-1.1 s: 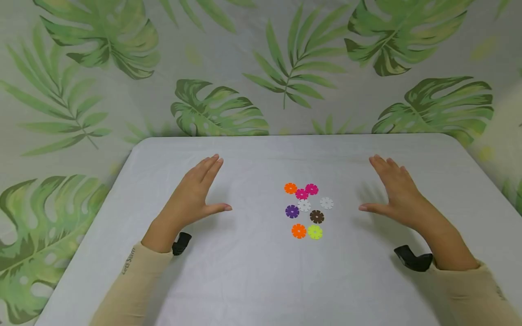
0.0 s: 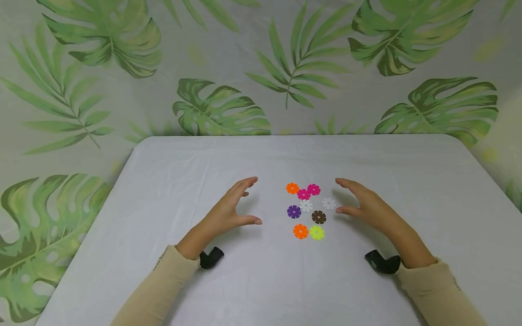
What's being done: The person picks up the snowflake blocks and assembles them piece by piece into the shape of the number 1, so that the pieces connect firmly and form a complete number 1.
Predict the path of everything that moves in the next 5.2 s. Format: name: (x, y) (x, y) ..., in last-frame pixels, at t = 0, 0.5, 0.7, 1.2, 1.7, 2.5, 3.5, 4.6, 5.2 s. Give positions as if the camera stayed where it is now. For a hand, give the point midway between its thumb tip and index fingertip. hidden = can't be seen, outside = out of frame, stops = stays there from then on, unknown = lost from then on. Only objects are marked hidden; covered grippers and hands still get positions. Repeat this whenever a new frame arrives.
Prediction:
purple snowflake block: (294, 212) (294, 212) (294, 212) (294, 212) (294, 212) (294, 209) (287, 182) (290, 180) (294, 182)
white snowflake block: (329, 204) (329, 204) (329, 204) (329, 204) (329, 204) (329, 202) (325, 178) (306, 176) (305, 179)
left hand: (263, 199) (276, 204) (279, 207) (284, 211) (293, 209) (298, 209) (289, 180) (294, 179) (295, 185)
right hand: (339, 196) (333, 201) (331, 202) (330, 203) (331, 203) (331, 200) (329, 177) (313, 176) (311, 180)

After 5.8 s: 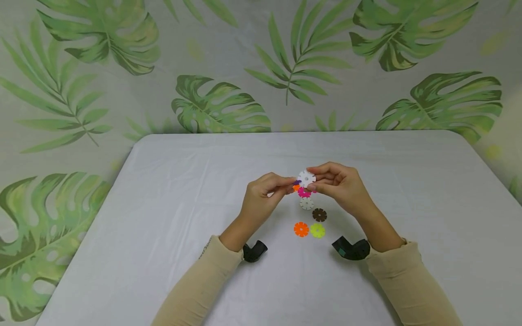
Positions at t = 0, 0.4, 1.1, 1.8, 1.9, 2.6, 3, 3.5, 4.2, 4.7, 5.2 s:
purple snowflake block: (296, 183) (295, 182) (290, 180) (285, 187) (285, 187) (280, 184) stops
white snowflake block: (306, 179) (304, 180) (301, 178) (296, 184) (296, 184) (292, 181) stops
brown snowflake block: (320, 215) (320, 215) (320, 215) (320, 215) (320, 215) (320, 215) (320, 215) (320, 215) (320, 214) (324, 212) (323, 203)
right hand: (312, 182) (310, 183) (310, 178) (305, 182) (304, 183) (317, 176) (326, 185) (324, 202) (321, 212) (323, 215) (324, 202)

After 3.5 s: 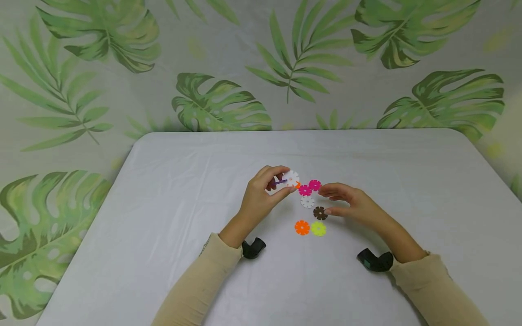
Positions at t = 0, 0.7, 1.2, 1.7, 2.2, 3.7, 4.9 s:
brown snowflake block: (321, 213) (321, 213) (325, 211) (324, 202) (324, 184) (304, 177) (303, 179)
right hand: (325, 200) (322, 211) (323, 213) (325, 200) (327, 183) (311, 178) (310, 180)

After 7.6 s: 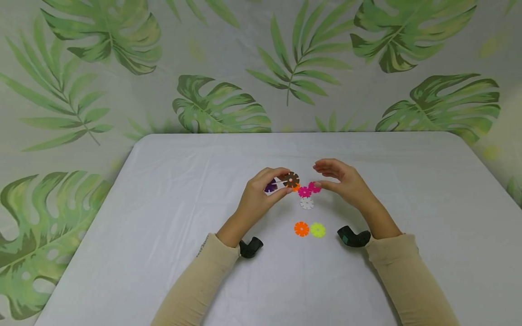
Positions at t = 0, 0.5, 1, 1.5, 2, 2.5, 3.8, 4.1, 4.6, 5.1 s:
pink snowflake block: (314, 187) (314, 187) (314, 187) (321, 185) (322, 179) (320, 172) (308, 179) (309, 179) (307, 181) (306, 183)
right hand: (318, 174) (319, 182) (317, 184) (318, 185) (321, 178) (323, 171) (311, 181) (312, 181) (312, 183) (311, 185)

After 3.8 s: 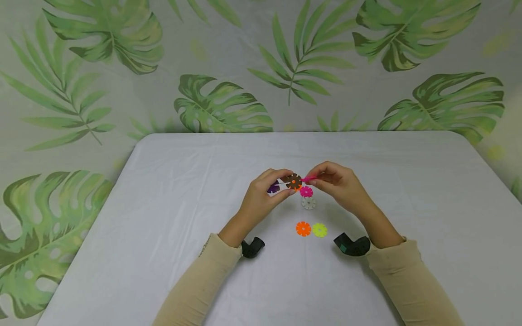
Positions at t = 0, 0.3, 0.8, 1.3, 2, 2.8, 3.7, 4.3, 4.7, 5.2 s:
white snowflake block: (282, 185) (283, 185) (283, 184) (283, 186) (283, 186) (280, 188) (278, 191) (273, 186) stops
brown snowflake block: (294, 181) (294, 182) (294, 182) (294, 184) (294, 184) (291, 186) (286, 189) (280, 184) stops
pink snowflake block: (310, 178) (311, 179) (309, 181) (308, 183) (308, 180) (303, 184) (298, 185) (291, 180) (289, 178) (288, 178)
right hand: (313, 181) (314, 181) (314, 182) (313, 185) (312, 184) (308, 184) (305, 185) (314, 177) (315, 187) (311, 196)

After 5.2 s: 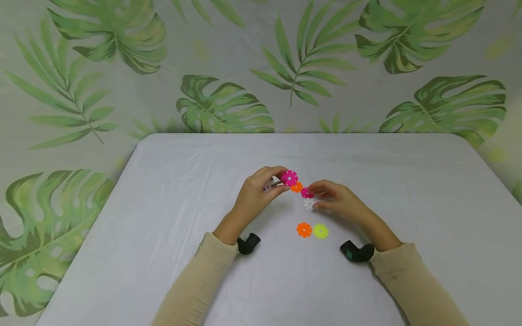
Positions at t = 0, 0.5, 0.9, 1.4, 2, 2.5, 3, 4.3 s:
white snowflake block: (309, 204) (309, 204) (315, 203) (315, 197) (318, 184) (317, 170) (308, 174) (306, 179)
right hand: (312, 197) (312, 201) (312, 202) (314, 195) (318, 183) (320, 171) (314, 173) (311, 179)

